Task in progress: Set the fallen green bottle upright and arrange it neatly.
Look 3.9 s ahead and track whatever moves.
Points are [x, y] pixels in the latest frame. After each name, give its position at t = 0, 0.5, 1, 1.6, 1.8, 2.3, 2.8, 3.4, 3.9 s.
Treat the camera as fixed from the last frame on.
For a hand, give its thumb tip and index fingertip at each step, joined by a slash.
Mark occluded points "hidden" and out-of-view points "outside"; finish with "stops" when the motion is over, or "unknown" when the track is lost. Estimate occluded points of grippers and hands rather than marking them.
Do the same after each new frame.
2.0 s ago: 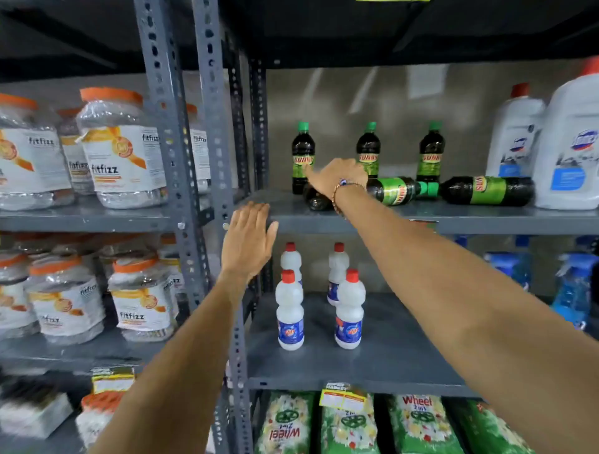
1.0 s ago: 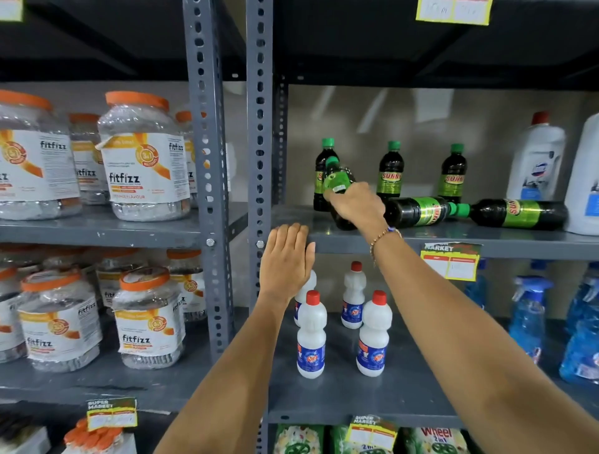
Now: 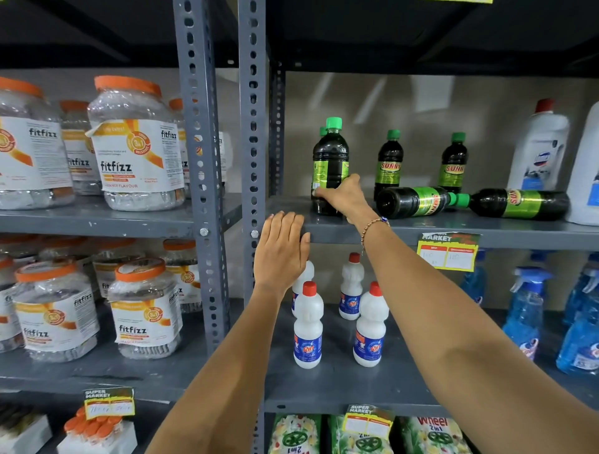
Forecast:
left hand: [303, 228]/[294, 218] [304, 229]/[294, 220] [303, 228]/[295, 220] [306, 228]/[296, 220] [307, 228]/[296, 220] [310, 209]/[306, 206] [323, 198]/[318, 198] [322, 203]/[308, 197] [322, 189]/[291, 170]
right hand: [314, 190]/[346, 181] [313, 196]/[342, 186] [312, 200]/[342, 189] [309, 201]/[342, 187] [308, 201]/[342, 187] [330, 202]/[358, 185] [338, 202]/[343, 200] [339, 210]/[339, 205] [370, 177]/[375, 187]

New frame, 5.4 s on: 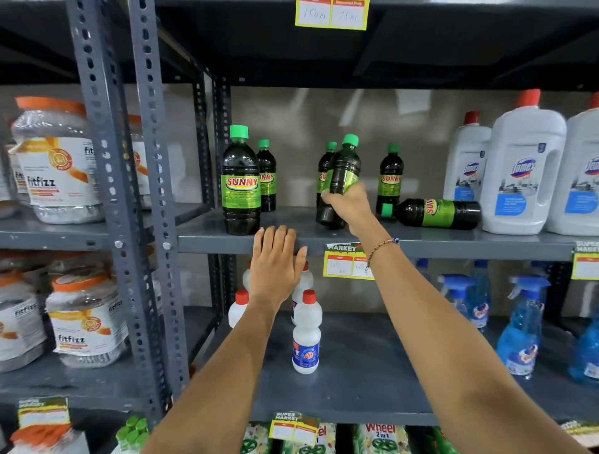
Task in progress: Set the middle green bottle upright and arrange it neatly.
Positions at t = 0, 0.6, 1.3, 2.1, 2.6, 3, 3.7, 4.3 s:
left hand: [298, 246]/[286, 236] [298, 247]/[286, 234] [298, 248]/[286, 234] [300, 249]/[287, 236] [334, 216]/[299, 186] [335, 220]/[321, 208] [335, 226]/[321, 206] [379, 226]/[376, 218]
right hand: [319, 196]/[343, 190] [324, 210]/[342, 200] [319, 211]/[335, 207] [315, 215]/[342, 203] [344, 211]/[353, 204] [339, 219]/[343, 210] [345, 223]/[348, 214] [404, 210]/[404, 201]

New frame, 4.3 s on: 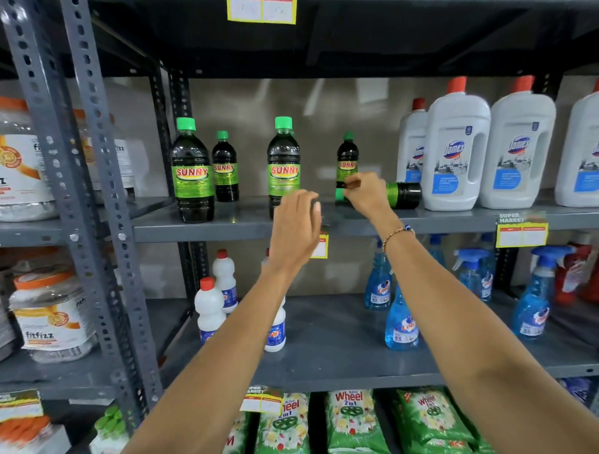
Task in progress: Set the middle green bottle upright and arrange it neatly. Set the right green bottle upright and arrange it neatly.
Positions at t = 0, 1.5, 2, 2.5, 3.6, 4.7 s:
dark Sunny bottle with green cap: [387, 195] [366, 173] [365, 167] stops
left hand: [317, 206]/[315, 200] [338, 224]/[326, 222] [337, 225]/[326, 221] [337, 224]/[326, 220] [337, 225]/[326, 218] [361, 205]/[349, 198]
right hand: [347, 192]/[349, 184] [353, 184]/[372, 172] [352, 195]/[375, 180] [354, 196]/[380, 180] [346, 202]/[366, 192] [372, 204]/[370, 197]

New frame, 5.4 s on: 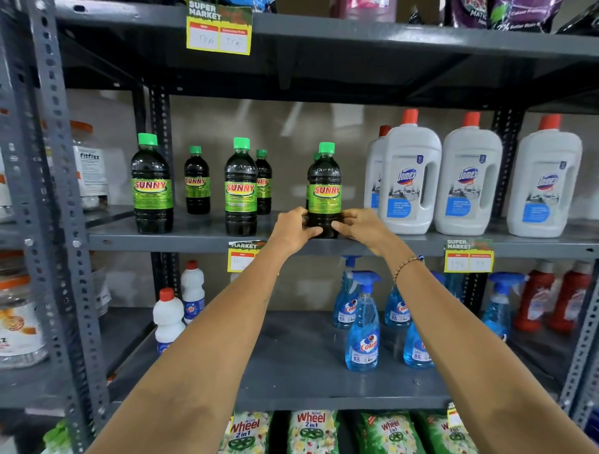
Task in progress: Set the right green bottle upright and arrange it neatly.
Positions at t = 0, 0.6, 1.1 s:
left hand: [320, 231]/[308, 217] [233, 198]/[204, 183] [233, 228]/[230, 214]
right hand: [332, 227]/[333, 220] [269, 196]/[269, 196] [241, 223]/[252, 214]

